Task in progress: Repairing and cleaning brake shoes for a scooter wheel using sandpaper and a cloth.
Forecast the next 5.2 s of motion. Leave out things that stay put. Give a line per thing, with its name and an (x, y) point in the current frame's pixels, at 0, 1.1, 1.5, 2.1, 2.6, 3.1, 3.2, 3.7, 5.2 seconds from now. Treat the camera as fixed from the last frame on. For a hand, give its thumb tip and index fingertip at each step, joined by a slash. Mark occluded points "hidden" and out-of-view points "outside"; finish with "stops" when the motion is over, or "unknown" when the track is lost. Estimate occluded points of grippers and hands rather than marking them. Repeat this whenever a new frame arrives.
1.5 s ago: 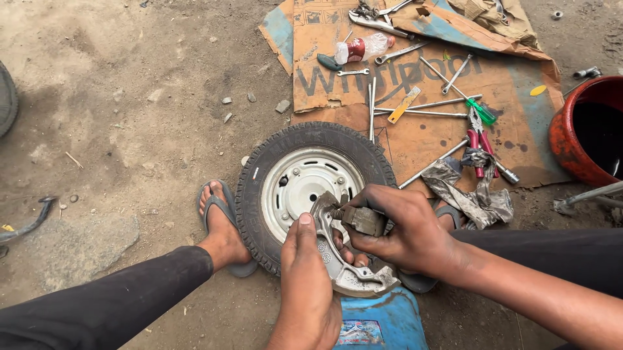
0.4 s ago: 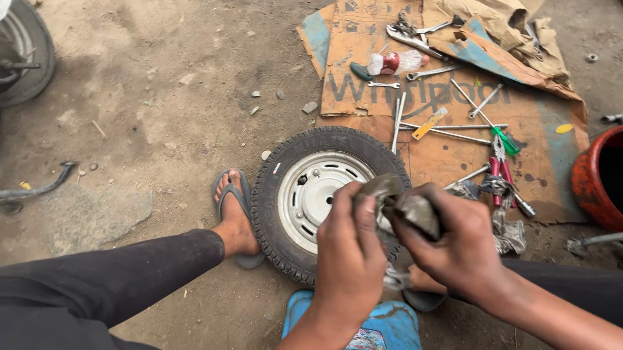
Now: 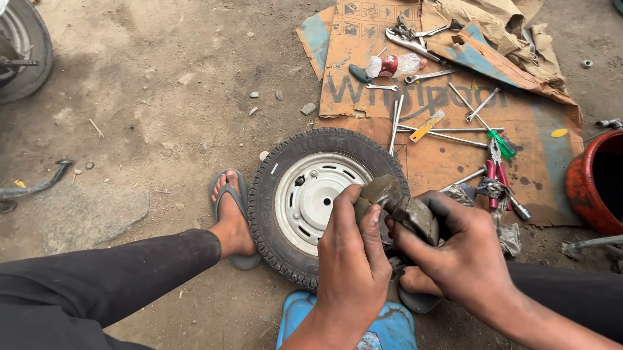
curved metal brake shoe: (375, 209) (369, 238) (355, 224) (353, 212) (354, 206) (353, 231) (359, 262) (434, 259) (393, 283)
curved metal brake shoe: (417, 220) (356, 254) (275, 292) outside outside hidden outside (503, 241) (485, 244)
small dark coil spring: hidden hidden hidden hidden hidden hidden (405, 240) (466, 282) hidden
left hand: (375, 211)/(363, 187) (378, 216)/(380, 199) (373, 209)/(361, 199) (373, 210)/(356, 197) (374, 204)/(345, 187) (374, 245)/(360, 200) (386, 269)/(382, 227) (443, 290)/(421, 288) (413, 294)/(388, 253)
right hand: (398, 231)/(405, 219) (432, 200)/(417, 183) (424, 206)/(412, 187) (417, 209)/(424, 175) (395, 218)/(411, 188) (432, 226)/(454, 193) (461, 248)/(473, 221) (526, 290)/(531, 272) (491, 286)/(495, 279)

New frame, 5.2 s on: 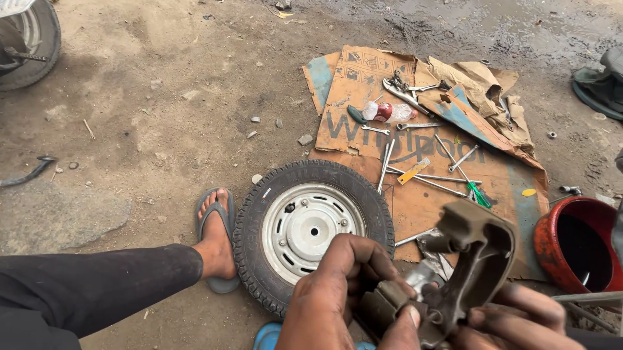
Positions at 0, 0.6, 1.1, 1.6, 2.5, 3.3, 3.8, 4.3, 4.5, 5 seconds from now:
curved metal brake shoe: (389, 299) (356, 288) (367, 297) (389, 316) (396, 284) (395, 280) (398, 273) (395, 263) (395, 256) (374, 262)
curved metal brake shoe: (479, 262) (437, 217) (418, 161) stops
small dark coil spring: hidden hidden hidden (395, 287) (407, 258) (418, 251) (414, 250) (408, 246) (404, 243) (392, 242)
left hand: (408, 311)/(386, 272) (350, 251)/(347, 235) (366, 262)/(361, 247) (385, 277)/(381, 252) (393, 270)/(387, 246) (396, 269)/(391, 243) (400, 270)/(387, 237) (399, 267)/(383, 233) (398, 264)/(381, 230) (380, 260)/(367, 238)
right hand: (468, 321)/(471, 314) (447, 206)/(456, 201) (467, 178)/(460, 177) (402, 297)/(396, 269) (412, 271)/(405, 255) (426, 266)/(417, 252) (423, 261)/(418, 260) (418, 248)/(410, 242) (412, 244)/(403, 250) (411, 266)/(402, 234)

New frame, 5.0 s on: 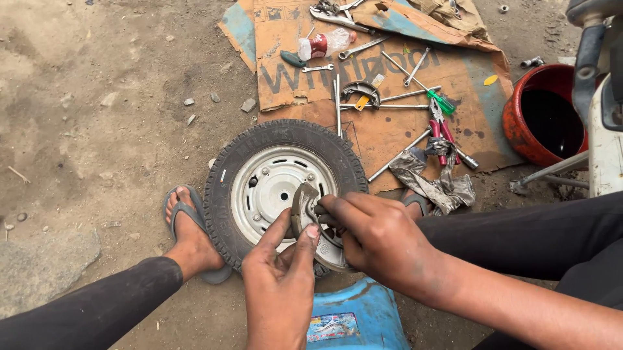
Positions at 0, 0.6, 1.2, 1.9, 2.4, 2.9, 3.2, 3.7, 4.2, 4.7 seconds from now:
curved metal brake shoe: (313, 233) (320, 237) (319, 243) (318, 228) (322, 229) (317, 231) (298, 208) (301, 205) (301, 219) (295, 207)
small dark coil spring: (320, 209) (327, 210) (326, 212) (325, 206) (333, 212) (323, 211) hidden hidden hidden (313, 206)
left hand: (316, 231)/(303, 208) (314, 233)/(303, 210) (313, 234)/(304, 211) (316, 234)/(298, 202) (320, 241)/(304, 205) (306, 223)/(304, 203) (298, 205)/(297, 200) (305, 204)/(296, 198) (288, 202)/(297, 197) (300, 211)/(292, 192)
right hand: (349, 226)/(326, 198) (340, 217)/(330, 201) (335, 213)/(325, 213) (328, 212)/(322, 204) (331, 210)/(326, 224) (323, 214)/(320, 202) (313, 206)/(308, 204) (309, 200)/(299, 208) (313, 207)/(312, 199) (314, 215)/(315, 201)

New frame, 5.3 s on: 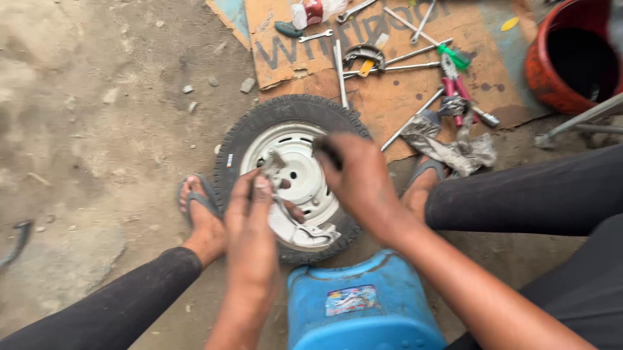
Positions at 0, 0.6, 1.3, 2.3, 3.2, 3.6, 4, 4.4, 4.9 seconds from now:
curved metal brake shoe: (282, 219) (296, 212) (310, 236) (291, 232) (279, 218) (299, 224) (290, 216) (302, 221) (304, 220)
yellow saw blade piece: (372, 57) (372, 57) (367, 64) (233, 282) (178, 308) (194, 239) (213, 270) (245, 256) (247, 264)
left hand: (264, 180)/(275, 169) (285, 194)/(298, 189) (320, 229)/(314, 230) (249, 216)/(283, 201) (259, 218)/(285, 196) (258, 212)/(296, 191) (252, 201)/(293, 181) (263, 202)/(303, 182) (281, 211)/(320, 198)
right hand: (319, 156)/(318, 141) (419, 154)/(435, 140) (366, 80)/(368, 85) (335, 232)/(323, 209) (295, 248)/(277, 196) (290, 208)/(279, 155) (303, 211)/(290, 155) (316, 195)/(304, 140) (321, 215)/(307, 159)

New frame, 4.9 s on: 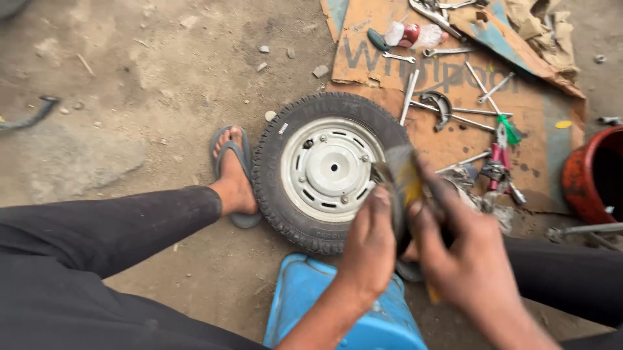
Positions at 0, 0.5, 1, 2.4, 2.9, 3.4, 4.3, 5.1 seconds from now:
curved metal brake shoe: (391, 204) (375, 198) (404, 211) hidden hidden (400, 217) (393, 213) (385, 237)
yellow saw blade piece: (415, 216) (400, 223) (427, 199) (381, 180) (380, 174) (422, 218) (420, 214) (434, 220)
left hand: (380, 188)/(407, 191) (369, 186)/(395, 184) (390, 205)/(382, 196) unknown
right hand: (418, 205)/(422, 151) (402, 221)/(406, 168) (423, 193)/(433, 146) (406, 164)/(411, 138) (423, 168)/(426, 142) (440, 194)/(441, 164) (421, 197)/(435, 141) (425, 206)/(432, 148)

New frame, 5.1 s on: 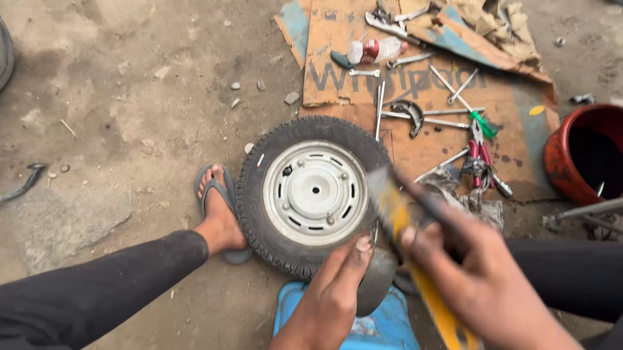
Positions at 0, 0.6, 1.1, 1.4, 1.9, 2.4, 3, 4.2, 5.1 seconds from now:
curved metal brake shoe: (376, 277) (366, 273) (375, 249) (353, 240) (345, 238) (339, 250) (353, 254) (351, 235) (380, 251)
yellow saw blade piece: (419, 258) (401, 263) (408, 252) (377, 267) (358, 247) (357, 277) (410, 258) (375, 273) (404, 236)
left hand: (358, 244)/(367, 230) (347, 235)/(362, 238) (346, 224)/(368, 222) (323, 217)/(352, 212) (326, 223)/(360, 220) (314, 227)/(352, 221) (316, 228)/(353, 217) (331, 212)/(361, 208) (364, 232)/(384, 235)
right hand: (408, 244)/(407, 184) (397, 239)/(399, 180) (396, 233)/(406, 175) (382, 273)/(387, 208) (367, 253)/(368, 191) (379, 243)/(380, 177) (402, 230)/(409, 176) (376, 265)/(383, 205) (391, 207)/(403, 149)

